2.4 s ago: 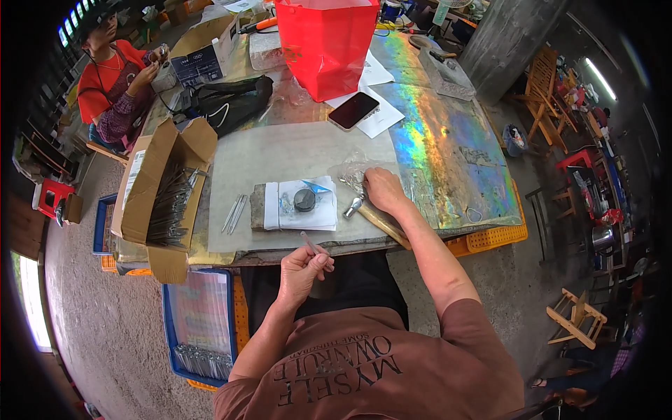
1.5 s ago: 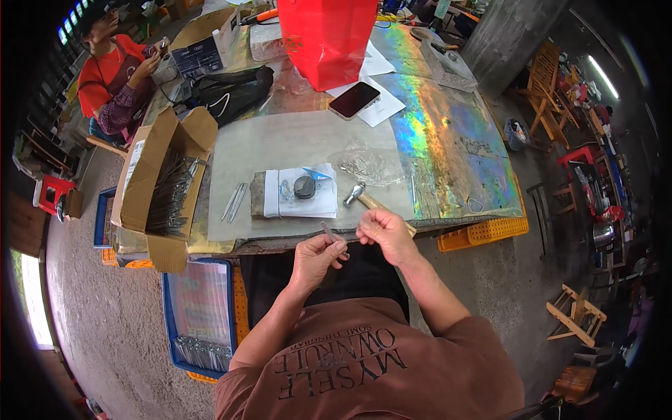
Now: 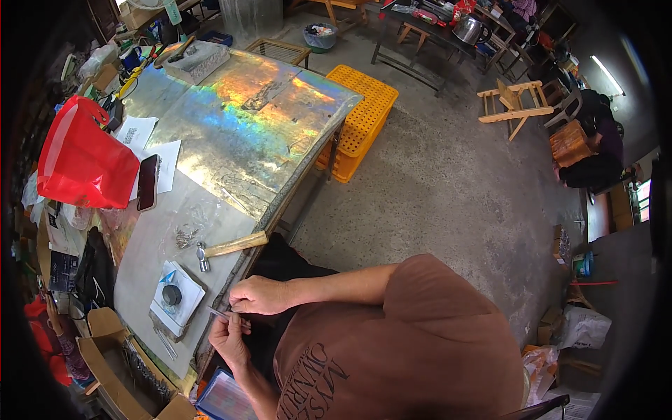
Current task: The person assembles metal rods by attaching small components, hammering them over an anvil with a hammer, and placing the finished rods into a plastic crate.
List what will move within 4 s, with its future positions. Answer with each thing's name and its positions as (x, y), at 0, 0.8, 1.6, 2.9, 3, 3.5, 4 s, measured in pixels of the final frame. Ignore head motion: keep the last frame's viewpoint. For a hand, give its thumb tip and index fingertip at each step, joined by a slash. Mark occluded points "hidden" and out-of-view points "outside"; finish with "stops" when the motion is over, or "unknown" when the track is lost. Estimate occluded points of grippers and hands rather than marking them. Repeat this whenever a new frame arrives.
slim metal rod: (220, 314) (231, 319) (217, 311) (213, 315) (207, 315) (159, 304) (162, 298)
left hand: (233, 313)/(238, 319) (244, 318)/(246, 326) (219, 308)/(224, 305) (215, 312)/(219, 308) (208, 313)/(213, 310) (160, 298)/(163, 294) (163, 293)/(165, 292)
right hand: (236, 308)/(239, 304) (250, 317)/(250, 312) (244, 295)/(248, 297) (236, 300)/(243, 302) (234, 298)/(242, 302) (242, 282)/(252, 288) (241, 243)/(244, 240)

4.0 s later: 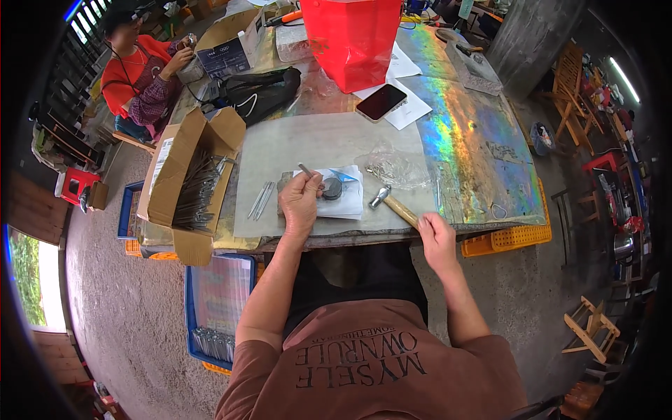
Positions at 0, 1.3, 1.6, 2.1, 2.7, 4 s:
ball-peen hammer with wooden handle: (400, 210) (359, 172) (360, 163) (403, 209) stops
slim metal rod: (312, 176) (333, 175) (333, 177) (329, 176) (255, 182) (241, 206)
left hand: (319, 175)/(320, 177) (334, 181)/(332, 178) (336, 181)/(330, 181) (334, 181)/(329, 178) (257, 189)/(256, 188) (228, 201)/(220, 184)
right hand: (419, 221)/(421, 221) (383, 198)/(371, 161) (383, 198)/(370, 159) (414, 226)/(404, 206) (411, 221)/(409, 216) (416, 219)/(418, 212)

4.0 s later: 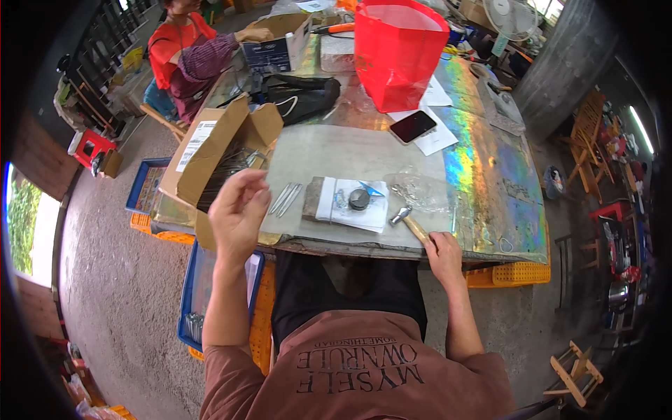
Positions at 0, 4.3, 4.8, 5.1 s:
right hand: (429, 241)/(432, 235) (448, 281)/(451, 277) (445, 281)/(447, 277) (443, 283)/(444, 278)

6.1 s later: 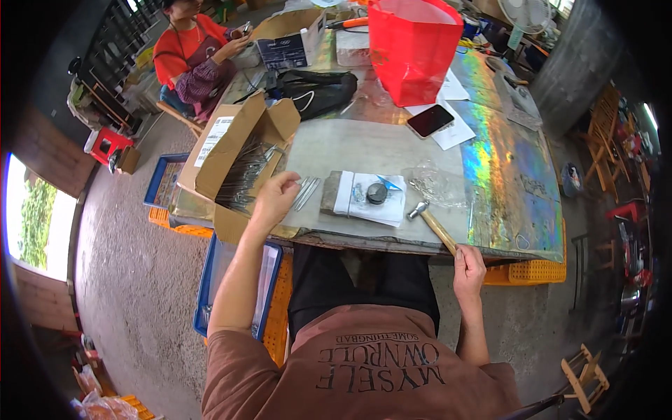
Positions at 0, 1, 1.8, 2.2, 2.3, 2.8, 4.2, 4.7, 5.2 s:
slim metal rod: hidden hidden (372, 244) (390, 261) (388, 266) (378, 264) (378, 232) (379, 235) (356, 216)
left hand: (297, 186)/(297, 178) (262, 155)/(257, 155) (355, 248)/(355, 247) (389, 270)/(393, 263) (386, 272)/(389, 265) (380, 274)/(381, 269) (383, 231)/(386, 231) (387, 237)/(390, 238) (364, 214)/(369, 218)
right hand: (461, 250)/(460, 247) (453, 245)/(451, 240) (408, 253)/(407, 243) (400, 253)/(399, 251) (415, 232)/(413, 229) (435, 192)/(435, 193) (403, 250)/(405, 241) (402, 248)/(408, 241) (437, 232)/(440, 227)

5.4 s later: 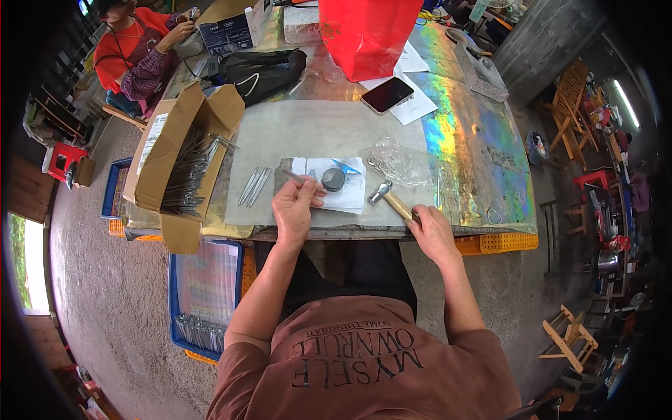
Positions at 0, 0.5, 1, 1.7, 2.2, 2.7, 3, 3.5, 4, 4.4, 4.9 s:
ball-peen hammer with wooden handle: (399, 207) (399, 210) (409, 201) (396, 139) (367, 165) (409, 204) (404, 213) (399, 206) stops
slim metal rod: (301, 182) (311, 167) (319, 165) (330, 167) (332, 168) (314, 161) (258, 162) (246, 184) stops
left hand: (313, 180)/(317, 181) (317, 164)/(320, 166) (327, 169)/(325, 169) (334, 170)/(327, 173) (337, 170)/(332, 171) (324, 170)/(321, 169) (265, 173)/(265, 174) (254, 185)/(247, 184) (219, 163)/(216, 159) (236, 148)/(237, 144) (223, 153)/(225, 150)
right hand: (411, 219)/(418, 211) (405, 227)/(408, 226) (413, 221)/(410, 214) (405, 188)/(393, 144) (395, 190)/(386, 145) (418, 221)/(410, 198) (414, 223)/(404, 212) (414, 219)/(415, 208) (425, 214)/(425, 205) (421, 216)/(420, 208) (421, 217)/(420, 209)

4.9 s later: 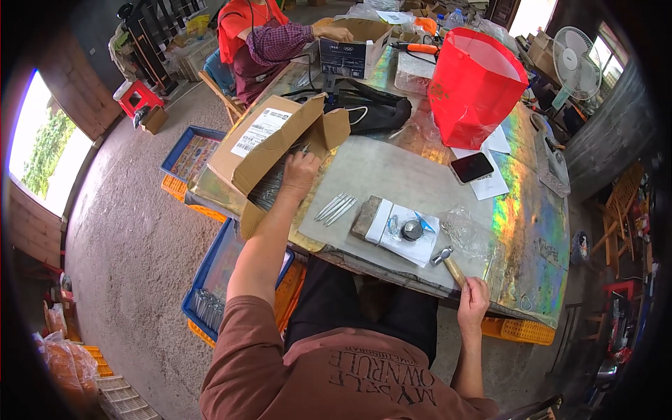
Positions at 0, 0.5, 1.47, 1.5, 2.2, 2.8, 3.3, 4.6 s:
slim metal rod: (304, 151) (347, 216) (420, 287) (421, 287) (406, 288) (395, 273) (399, 265) (393, 208)
left hand: (314, 166)/(316, 164) (337, 223)/(341, 219) (406, 289)/(413, 280) (407, 290)/(414, 282) (400, 294)/(402, 288) (401, 281)/(404, 278) (404, 267)/(407, 266) (400, 211)/(402, 212)
right hand: (468, 285)/(470, 278) (462, 289)/(463, 283) (435, 287)/(435, 285) (434, 287)/(435, 285) (457, 237)/(458, 236) (451, 265)/(449, 260) (419, 287)/(422, 279) (455, 287)/(463, 283)

